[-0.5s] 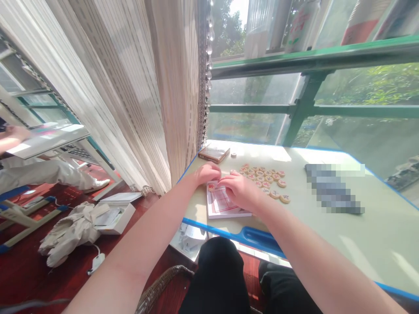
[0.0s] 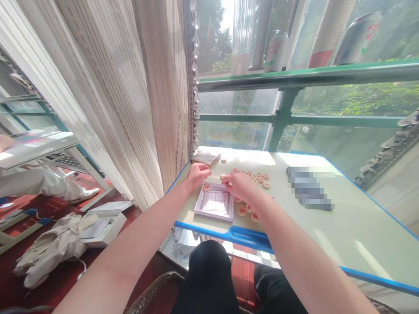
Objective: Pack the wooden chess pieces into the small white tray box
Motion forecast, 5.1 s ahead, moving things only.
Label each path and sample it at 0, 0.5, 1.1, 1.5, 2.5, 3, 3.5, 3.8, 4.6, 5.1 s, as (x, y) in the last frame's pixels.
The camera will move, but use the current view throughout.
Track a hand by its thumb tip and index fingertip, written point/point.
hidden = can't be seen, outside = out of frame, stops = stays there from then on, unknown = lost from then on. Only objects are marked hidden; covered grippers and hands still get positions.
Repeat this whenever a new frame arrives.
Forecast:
small white tray box: (215, 202) (215, 202) (215, 202) (215, 202) (226, 209) stops
round wooden chess piece: (206, 187) (206, 187) (206, 187) (206, 187) (206, 187) (206, 187) (206, 187) (206, 187) (206, 187) (208, 198)
round wooden chess piece: hidden hidden hidden hidden hidden hidden hidden (262, 179) (222, 196) hidden
left hand: (210, 172)/(211, 175) (215, 161)/(217, 164) (216, 172)/(217, 174) (213, 181)/(213, 184) (212, 188)/(213, 190) (214, 188)/(213, 191) (219, 186)/(216, 190) (219, 187)/(217, 191) (220, 193)/(216, 193) (218, 192)/(216, 193)
right hand: (228, 184)/(223, 186) (234, 184)/(227, 186) (260, 182)/(253, 184) (259, 196)/(254, 196) (269, 199)/(261, 196) (264, 200)/(263, 199) (260, 181)/(265, 184) (260, 178)/(267, 184) (222, 196)/(223, 199) (215, 202)/(217, 205)

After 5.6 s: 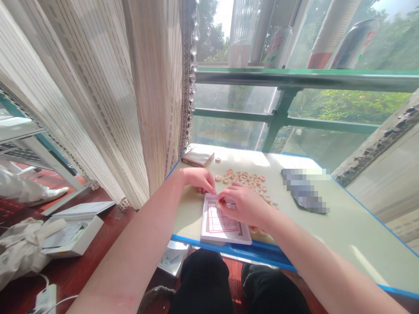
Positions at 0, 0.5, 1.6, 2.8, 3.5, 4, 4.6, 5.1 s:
round wooden chess piece: (219, 204) (219, 204) (212, 205) (209, 202) stops
round wooden chess piece: hidden hidden hidden (219, 198) (214, 199) (210, 198) (209, 200) (214, 201)
right hand: (223, 205)/(220, 204) (223, 208)/(216, 204) (216, 207)/(214, 207) (212, 202)/(212, 197) (210, 202)/(213, 200) (211, 201)/(210, 195) (213, 202)/(208, 204) (227, 188)/(221, 189)

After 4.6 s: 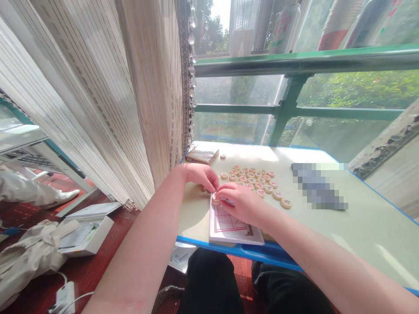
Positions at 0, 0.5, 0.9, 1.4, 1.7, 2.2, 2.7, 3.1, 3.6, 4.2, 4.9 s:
round wooden chess piece: hidden hidden hidden hidden hidden hidden hidden (274, 181) (277, 178) (243, 211) (228, 220)
left hand: (214, 193)/(217, 193) (215, 190)/(217, 191) (221, 195)/(222, 196) (222, 194)/(223, 197) (224, 193)/(224, 195) (231, 180)/(228, 183) (236, 174)/(233, 177) (242, 174)/(240, 177) (235, 175)/(229, 177) (225, 183)/(216, 183) (224, 202)/(217, 195)
right hand: (220, 200)/(215, 203) (235, 185)/(228, 187) (285, 169)/(279, 174) (279, 176)/(271, 174) (279, 177)/(270, 178) (282, 177)/(270, 174) (276, 178)/(267, 177) (274, 176)/(269, 176) (278, 175)/(273, 169) (246, 212)/(243, 217) (231, 223)/(225, 222)

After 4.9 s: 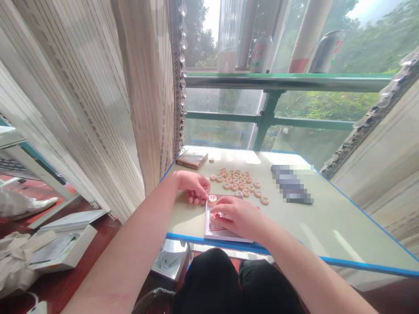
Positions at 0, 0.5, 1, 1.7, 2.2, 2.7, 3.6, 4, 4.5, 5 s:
round wooden chess piece: (213, 216) (210, 210) (209, 208) (209, 210) stops
right hand: (215, 218)/(210, 217) (214, 212)/(210, 215) (213, 211)/(211, 214) (216, 203)/(210, 205) (230, 191)/(223, 191) (252, 192)/(246, 196) (250, 200)/(249, 198) (250, 201)/(246, 200) (255, 200)/(246, 198) (248, 199)/(245, 197)

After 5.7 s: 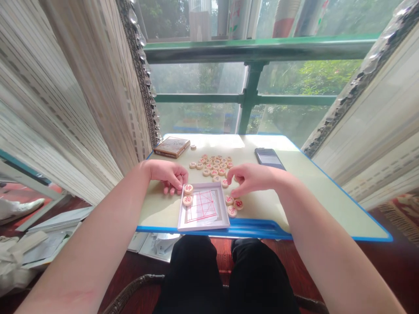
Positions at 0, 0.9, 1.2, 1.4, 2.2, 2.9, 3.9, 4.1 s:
round wooden chess piece: (238, 204) (241, 197) (242, 194) (242, 194) (243, 194) (226, 192) (190, 200) (189, 198)
right hand: (233, 195)/(228, 185) (235, 211)/(231, 195) (241, 194)/(233, 186) (242, 197)/(234, 186) (248, 197)/(244, 190) (229, 198)/(228, 195) (191, 202)/(199, 197) (193, 199)/(195, 199)

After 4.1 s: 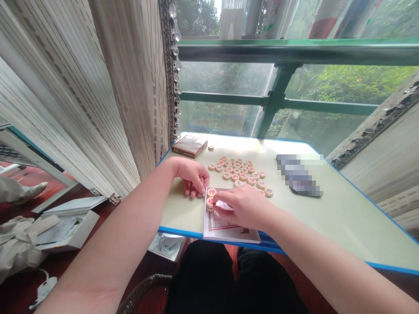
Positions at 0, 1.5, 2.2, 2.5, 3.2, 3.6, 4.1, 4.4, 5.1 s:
round wooden chess piece: hidden hidden hidden (250, 190) (250, 178) (228, 215) (225, 217) (223, 218) (212, 217)
right hand: (216, 205)/(217, 204) (227, 189)/(233, 192) (255, 182)/(250, 183) (251, 186)/(251, 186) (247, 178)/(247, 177) (230, 219)/(235, 219) (230, 220)/(233, 222) (233, 219)/(236, 220) (216, 224)/(230, 219)

